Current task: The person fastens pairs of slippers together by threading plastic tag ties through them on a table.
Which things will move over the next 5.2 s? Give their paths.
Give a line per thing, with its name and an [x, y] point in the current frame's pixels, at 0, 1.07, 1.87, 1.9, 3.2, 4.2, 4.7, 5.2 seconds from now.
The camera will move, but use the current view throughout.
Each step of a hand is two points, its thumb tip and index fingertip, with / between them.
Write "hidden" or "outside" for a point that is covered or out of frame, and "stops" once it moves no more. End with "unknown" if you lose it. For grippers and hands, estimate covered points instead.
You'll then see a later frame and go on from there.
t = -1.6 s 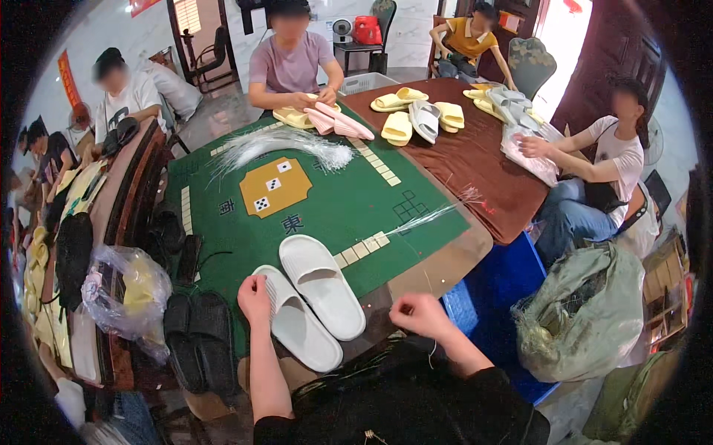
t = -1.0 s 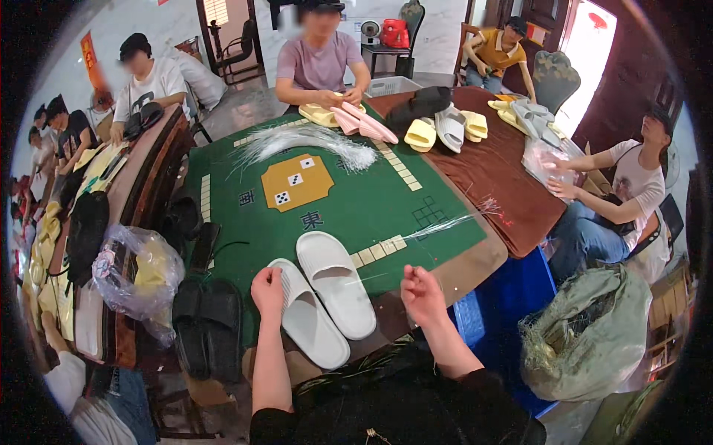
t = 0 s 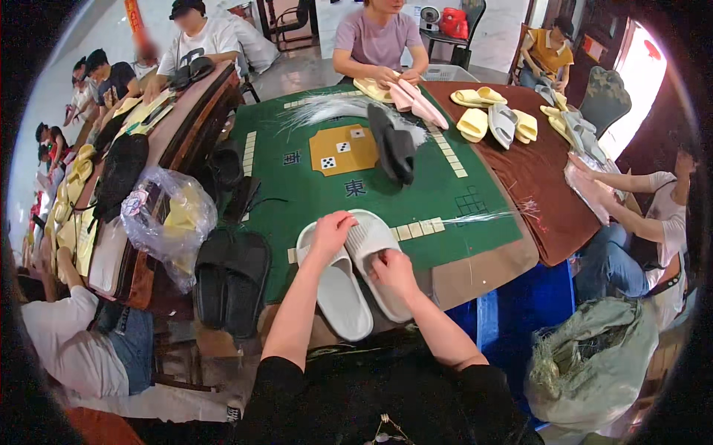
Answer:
white slipper: [378, 261] [383, 267] [381, 281] stops
clear plastic tag tie: [372, 260] [362, 276] [345, 226] [346, 227] [353, 220] stops
right hand: [375, 257]/[377, 263] [370, 273]/[368, 269] [350, 230]/[351, 225] [349, 230]/[350, 226] [357, 224]/[357, 226] [358, 222]/[358, 222] [358, 224]/[358, 230] [360, 219]/[358, 222]

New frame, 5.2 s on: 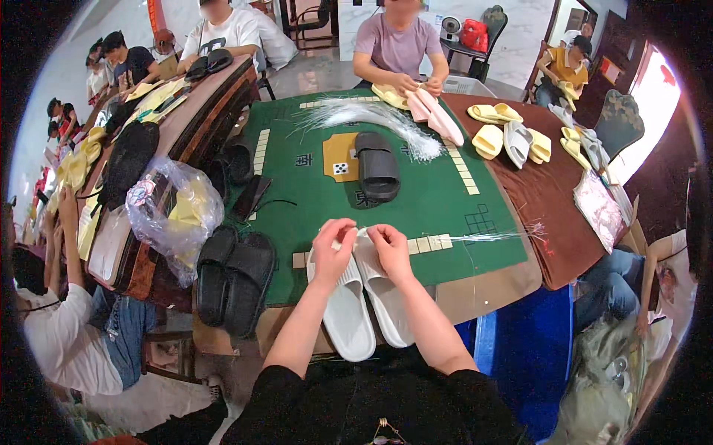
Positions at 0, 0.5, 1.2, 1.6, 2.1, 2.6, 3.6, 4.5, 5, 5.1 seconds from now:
white slipper: [345, 305] [334, 283] [212, 240] [212, 243] [218, 243] stops
white slipper: [387, 294] [382, 289] [260, 258] [268, 261] [306, 262] stops
black slipper: [378, 165] [378, 165] [378, 165] [378, 165] [379, 164] [371, 196] [331, 271] [350, 279] stops
black slipper: hidden hidden hidden hidden hidden hidden [444, 244] [407, 284] stops
clear plastic tag tie: [364, 229] [382, 223] hidden hidden hidden hidden hidden hidden hidden hidden
left hand: [353, 230]/[352, 226] [381, 293]/[359, 279] [234, 253]/[230, 253] [229, 258]/[213, 244] [382, 193]/[348, 184] [337, 225]/[334, 207] [261, 265]/[261, 250] [380, 274]/[376, 252] [406, 248]/[402, 232] [416, 239]/[415, 224]
right hand: [371, 229]/[369, 232] [388, 225]/[384, 228] [401, 245]/[400, 243] [398, 247]/[398, 244] [395, 245]/[395, 243] [420, 237]/[413, 229] [501, 238]/[492, 228] [450, 238]/[452, 231] stops

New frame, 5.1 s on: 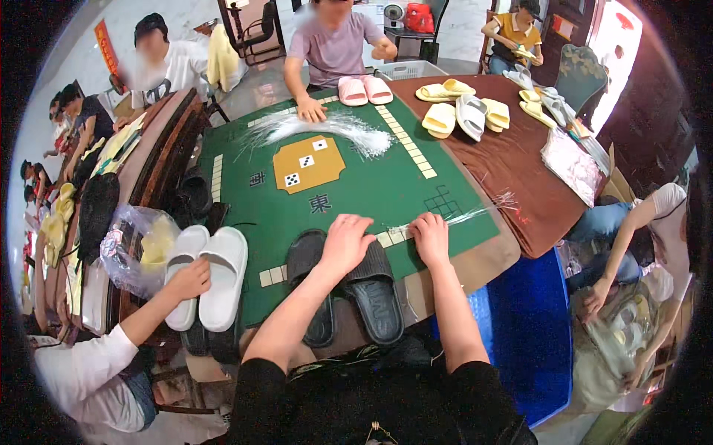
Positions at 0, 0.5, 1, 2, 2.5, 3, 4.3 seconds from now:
black slipper: [311, 289] [311, 289] [311, 289] [311, 289] [311, 289] [315, 294] [305, 310]
clear plastic tag tie: hidden [396, 225] [255, 263] [329, 339] [328, 315] [298, 294] [343, 288]
left hand: [373, 237]/[369, 221] [376, 224]/[373, 224] [218, 268]/[221, 269] [307, 326]/[308, 324] [300, 280]/[301, 269] [307, 247]/[301, 255] [310, 257]/[306, 257]
right hand: [413, 229]/[415, 225] [413, 229]/[414, 226] [412, 228]/[413, 226] [344, 348]/[343, 347] [339, 329]/[334, 344] [313, 292]/[302, 294] [383, 306]/[375, 312]

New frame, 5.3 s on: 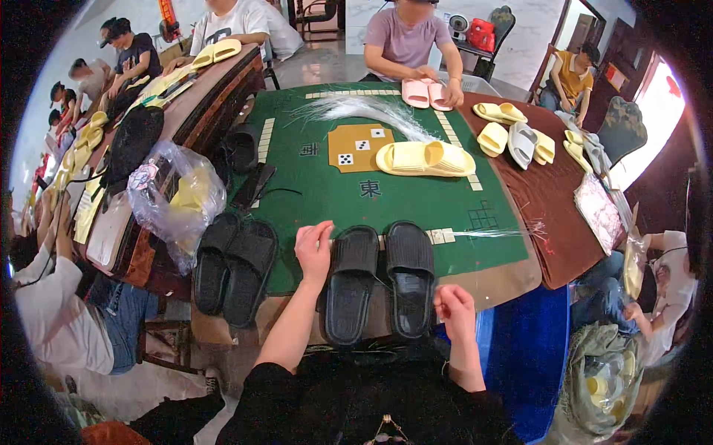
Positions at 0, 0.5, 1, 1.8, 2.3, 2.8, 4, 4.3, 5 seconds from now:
black slipper: [410, 277] [410, 277] [411, 277] [408, 277] [407, 277] [404, 275] [398, 287] stops
clear plastic tag tie: [384, 273] [408, 287] [392, 273] [389, 273] [391, 268] [384, 221] [387, 215] [383, 217] [381, 220]
left hand: [329, 229]/[328, 224] [357, 211]/[363, 207] [393, 232]/[393, 234] [399, 239]/[397, 242] [400, 241]/[398, 236] [381, 215]/[379, 210] [372, 212]/[376, 210] [374, 213]/[377, 213] [371, 215]/[374, 217]
right hand: [443, 288]/[438, 291] [414, 292]/[417, 299] [398, 266]/[393, 277] [397, 269]/[393, 271] [396, 267]/[394, 269] [393, 278]/[394, 273] [389, 224]/[389, 220] [388, 225]/[388, 224] [387, 226]/[386, 226]

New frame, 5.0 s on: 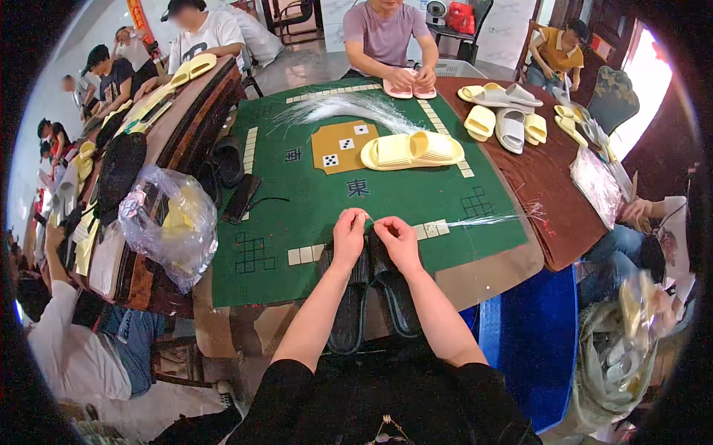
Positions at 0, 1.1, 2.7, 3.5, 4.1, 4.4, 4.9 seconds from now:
black slipper: [345, 298] [345, 298] [345, 298] [345, 298] [345, 298] [348, 286] [353, 270]
clear plastic tag tie: [371, 219] [372, 221] [378, 221] [375, 224] [377, 220] [386, 212] [391, 216]
left hand: [361, 215]/[364, 217] [362, 216]/[363, 217] [372, 220]/[371, 218] [372, 221]/[375, 223] [371, 226]/[366, 221] [378, 293]/[360, 283] [382, 267]/[373, 262]
right hand: [378, 225]/[377, 225] [379, 227]/[378, 227] [381, 224]/[381, 225] [377, 225]/[379, 231] [383, 219]/[381, 222] [390, 213]/[387, 216] [398, 218]/[396, 218]

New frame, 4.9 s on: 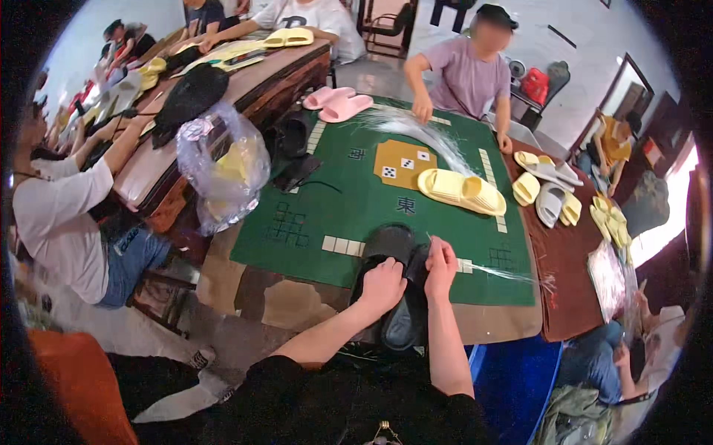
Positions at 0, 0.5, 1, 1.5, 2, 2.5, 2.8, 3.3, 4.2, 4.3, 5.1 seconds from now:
black slipper: [380, 273] [239, 236] stops
black slipper: [408, 298] [271, 257] stops
yellow slipper: [450, 188] [450, 188] [445, 191] [403, 251] [402, 248] [361, 247] [335, 253] [360, 280] [366, 275] stops
yellow slipper: [481, 198] [481, 198] [477, 202] [418, 287] [427, 288] [409, 289] [394, 286] stops
clear plastic tag tie: hidden hidden hidden hidden hidden hidden hidden hidden [460, 260] [460, 260] [412, 257]
left hand: [404, 280]/[397, 273] [247, 242]/[245, 233] [251, 247]/[246, 236] [268, 245]/[254, 229] [402, 259]/[397, 225] [354, 244]/[347, 216] [322, 237]/[340, 215] [357, 263]/[364, 236] [451, 260]/[449, 255] [451, 259]/[449, 255] [354, 250]/[355, 246]
right hand: [435, 241]/[432, 241] [451, 213]/[453, 207] [439, 188]/[451, 189] [417, 275]/[424, 271] [387, 297]/[400, 282] [389, 310]/[393, 292] [410, 310]/[403, 302] [426, 295]/[422, 291] [468, 265]/[472, 264] stops

